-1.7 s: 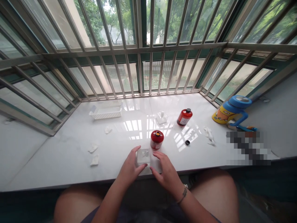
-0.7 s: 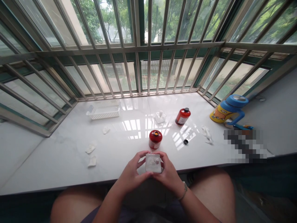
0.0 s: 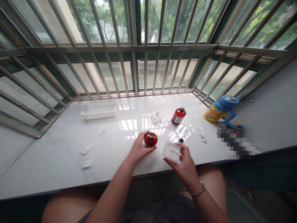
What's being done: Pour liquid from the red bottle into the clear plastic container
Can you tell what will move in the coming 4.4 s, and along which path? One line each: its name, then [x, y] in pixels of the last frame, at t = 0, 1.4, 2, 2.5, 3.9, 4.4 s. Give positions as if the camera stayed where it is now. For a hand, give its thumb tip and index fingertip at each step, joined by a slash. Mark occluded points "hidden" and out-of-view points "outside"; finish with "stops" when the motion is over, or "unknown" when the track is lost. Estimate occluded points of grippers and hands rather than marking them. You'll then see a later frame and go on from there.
clear square plastic container: [172, 152] [161, 156] [161, 155] [159, 154] stops
red bottle with white label: [150, 141] [144, 159] [143, 160] [142, 159] stops
left hand: [155, 147]/[150, 132] [148, 168]/[145, 148] [148, 169]/[145, 149] [146, 168]/[144, 148] [145, 167]/[142, 147] [145, 167]/[141, 147]
right hand: [165, 158]/[175, 145] [160, 160]/[158, 146] [162, 160]/[156, 146] [161, 161]/[154, 146] [162, 158]/[152, 144] [163, 157]/[152, 144]

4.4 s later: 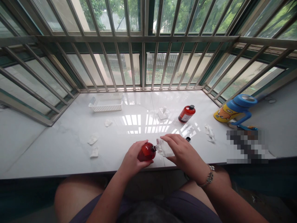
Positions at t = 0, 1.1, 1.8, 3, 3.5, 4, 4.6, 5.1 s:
right hand: [169, 153]/[160, 139] [172, 151]/[159, 137] [172, 149]/[159, 136] [174, 147]/[160, 135] [173, 145]/[160, 135] [172, 144]/[159, 135] stops

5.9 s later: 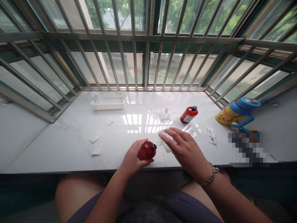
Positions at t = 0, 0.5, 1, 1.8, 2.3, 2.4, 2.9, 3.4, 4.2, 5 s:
right hand: [173, 142]/[160, 136] [173, 142]/[160, 136] [173, 142]/[160, 136] [172, 142]/[159, 136] [171, 142]/[157, 137] [171, 142]/[157, 137] [169, 143]/[157, 138] stops

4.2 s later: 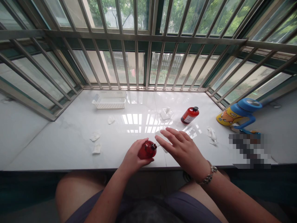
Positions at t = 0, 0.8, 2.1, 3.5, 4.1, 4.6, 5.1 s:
clear square plastic container: [164, 143] [165, 144] [160, 145] [165, 147] [173, 145] stops
red bottle with white label: [147, 151] [147, 151] [147, 150] [141, 146] [144, 144] stops
left hand: [152, 160]/[148, 140] [152, 159]/[149, 140] [151, 159]/[148, 139] [147, 153]/[140, 137] [149, 151]/[140, 136] [148, 151]/[134, 134] [150, 149]/[140, 133]
right hand: [169, 142]/[157, 138] [168, 142]/[156, 138] [166, 143]/[154, 139] [163, 152]/[166, 139] [166, 152]/[170, 135] [188, 142]/[191, 135] [189, 139]/[190, 135]

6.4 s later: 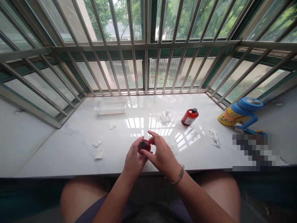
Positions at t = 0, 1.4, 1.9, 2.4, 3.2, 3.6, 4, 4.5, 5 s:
red bottle with white label: [144, 147] [143, 147] [150, 133] [175, 125] stops
small black bottle cap: [143, 144] [143, 145] [154, 127] [178, 119] stops
white pump dispenser top: [216, 143] [216, 143] [216, 143] [216, 143] [219, 139] [191, 147] [185, 147] [172, 144] [172, 145]
left hand: [148, 151]/[143, 138] [146, 150]/[141, 138] [147, 151]/[136, 136] [163, 165]/[166, 154] [168, 169]/[173, 153] [167, 167]/[173, 153] [167, 166]/[173, 153] [165, 165]/[174, 152] [164, 166]/[173, 152]
right hand: [145, 151]/[147, 132] [147, 149]/[143, 139] [155, 131]/[158, 126] [175, 120]/[181, 118] [215, 136]/[218, 133] [189, 150]/[191, 145] [185, 150]/[182, 145] [172, 147]/[170, 142] [178, 154]/[180, 140]

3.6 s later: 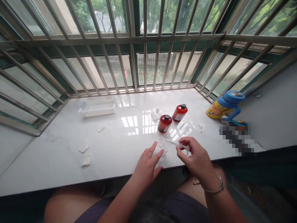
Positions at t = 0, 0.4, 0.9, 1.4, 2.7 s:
white pump dispenser top: [180, 145] [173, 145] [161, 143] stops
right hand: [178, 148]/[180, 143] [174, 149]/[171, 144] [162, 146]/[160, 141] [168, 152]/[170, 138] [163, 148]/[167, 136]

